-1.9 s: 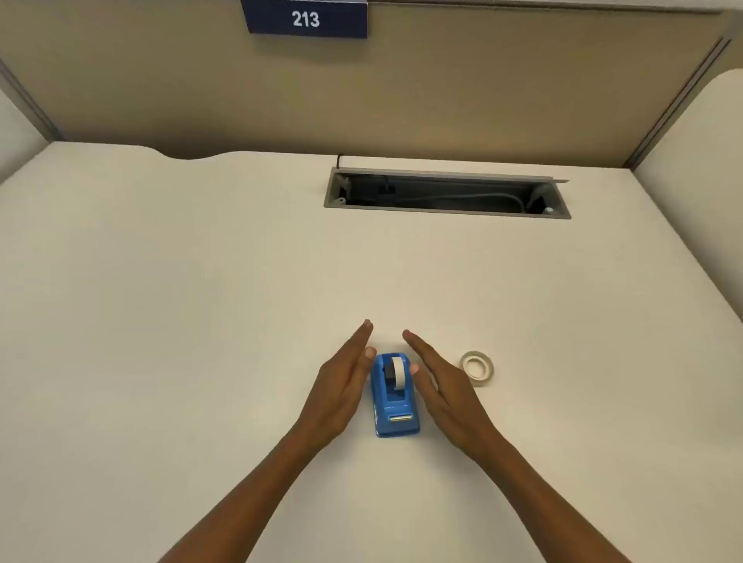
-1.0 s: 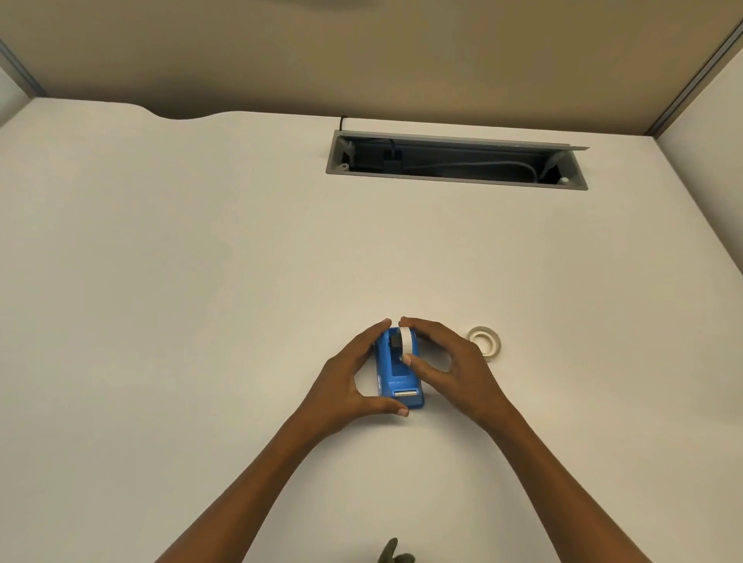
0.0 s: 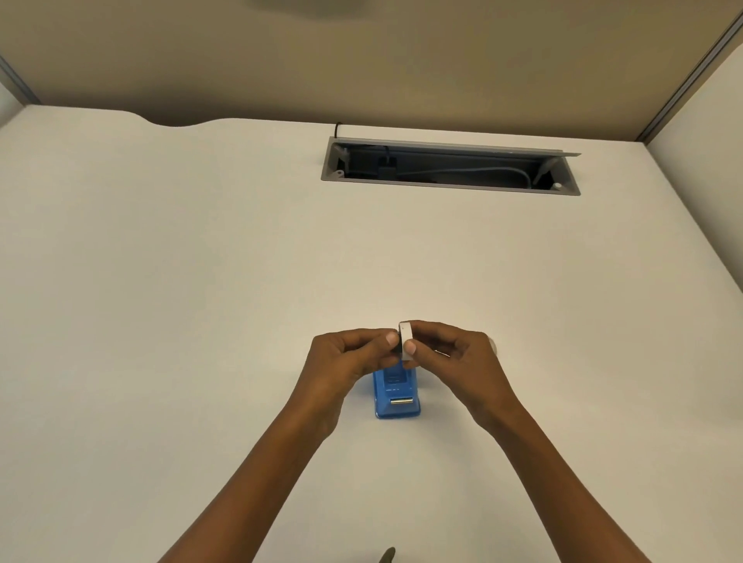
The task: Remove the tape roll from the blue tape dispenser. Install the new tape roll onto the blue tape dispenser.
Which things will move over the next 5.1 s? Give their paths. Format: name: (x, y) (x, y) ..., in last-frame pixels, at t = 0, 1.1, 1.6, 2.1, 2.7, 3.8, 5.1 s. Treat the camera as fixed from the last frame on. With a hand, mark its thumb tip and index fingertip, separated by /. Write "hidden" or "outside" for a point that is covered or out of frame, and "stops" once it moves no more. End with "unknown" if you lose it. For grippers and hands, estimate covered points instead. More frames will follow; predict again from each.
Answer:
white empty tape roll: (405, 339) (393, 300) stops
black plastic spindle: (398, 341) (373, 332) (377, 335) (408, 347) (403, 348) (402, 351) (397, 352)
clear tape roll: hidden hidden (478, 354) (432, 341) (415, 348) (400, 350) (406, 353)
left hand: (397, 337)/(403, 332) (364, 328)/(368, 322) (369, 334)/(373, 326) (405, 351)/(401, 334) (401, 354)/(397, 335) (383, 358)/(378, 337) (400, 359)/(395, 334)
right hand: (405, 345)/(401, 325) (403, 310)/(408, 281) (463, 375)/(452, 340) (430, 358)/(428, 315) (416, 369)/(412, 323) (400, 371)/(401, 319) (416, 360)/(417, 320)

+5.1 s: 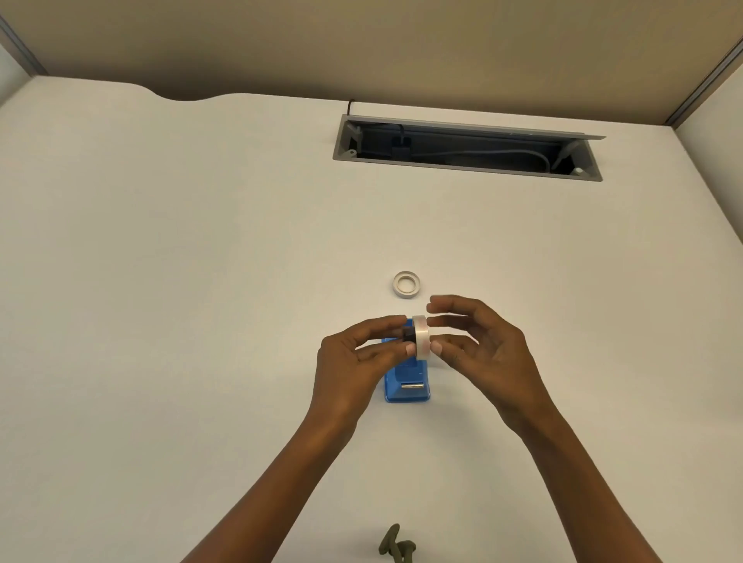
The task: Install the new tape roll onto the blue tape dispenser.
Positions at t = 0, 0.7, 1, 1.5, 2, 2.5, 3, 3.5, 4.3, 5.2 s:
left hand: (413, 344)/(408, 318) (414, 345)/(410, 319) (381, 335)/(372, 306) (382, 336)/(376, 313) (390, 331)/(388, 310) (406, 338)/(385, 299) (416, 343)/(402, 295) stops
right hand: (429, 345)/(431, 305) (417, 366)/(416, 315) (412, 350)/(418, 304) (403, 351)/(407, 309) (409, 347)/(418, 300) (428, 333)/(409, 322) (427, 332)/(410, 316) (435, 342)/(410, 330) (423, 329)/(406, 315) (425, 331)/(409, 315)

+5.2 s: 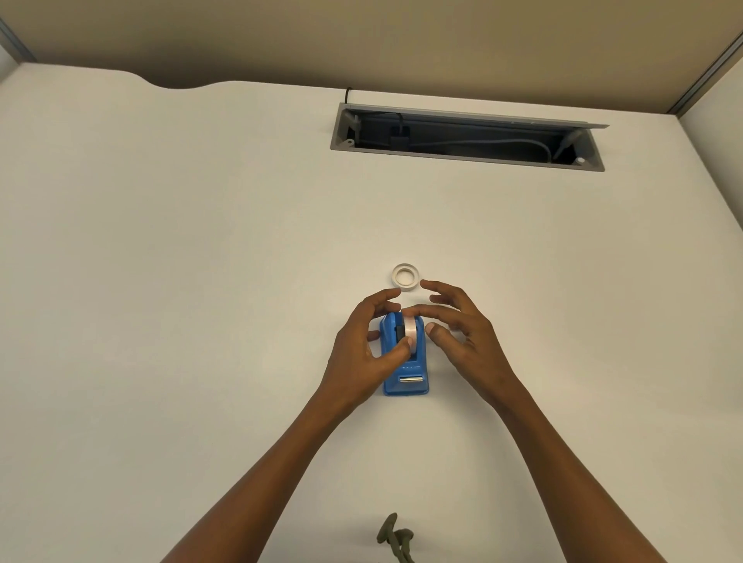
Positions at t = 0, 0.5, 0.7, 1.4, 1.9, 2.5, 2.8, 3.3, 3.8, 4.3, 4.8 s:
left hand: (416, 338)/(397, 292) (413, 335)/(400, 294) (413, 337)/(400, 293) (413, 337)/(400, 294) (414, 338)/(400, 294) (415, 345)/(404, 300) (413, 347)/(403, 300) (416, 344)/(404, 301) (413, 343)/(404, 309) stops
right hand: (424, 324)/(408, 308) (434, 336)/(409, 324) (429, 331)/(409, 313) (432, 335)/(408, 322) (424, 326)/(408, 308) (404, 327)/(406, 311) (406, 319)/(405, 311) (407, 335)/(407, 311) (408, 315)/(409, 308) (426, 330)/(412, 312) (406, 335)/(408, 309)

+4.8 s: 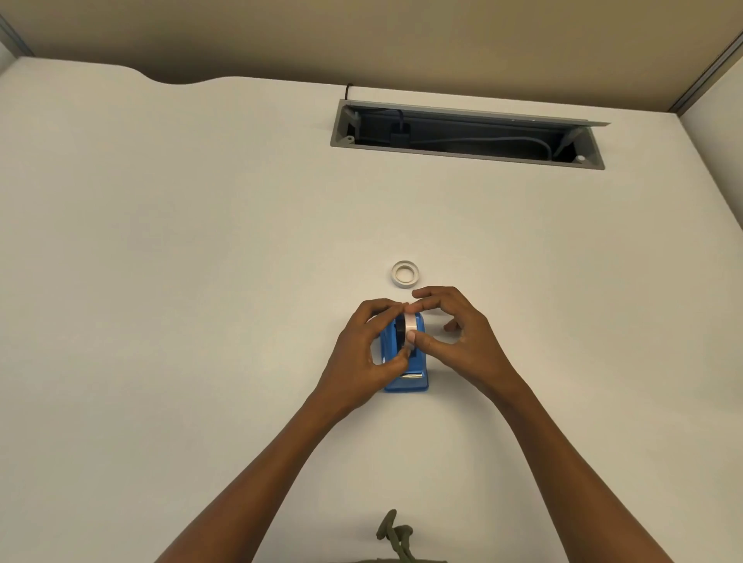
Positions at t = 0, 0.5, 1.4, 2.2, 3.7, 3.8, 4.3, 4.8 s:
left hand: (411, 348)/(408, 306) (412, 345)/(408, 301) (412, 341)/(410, 304) (421, 375)/(401, 299) (417, 389)/(400, 302) stops
right hand: (405, 332)/(408, 306) (418, 316)/(410, 305) (412, 322)/(412, 306) (409, 318)/(411, 312) (411, 364)/(411, 356) (411, 370)/(409, 361) (409, 390)/(406, 374) (408, 385)/(402, 377)

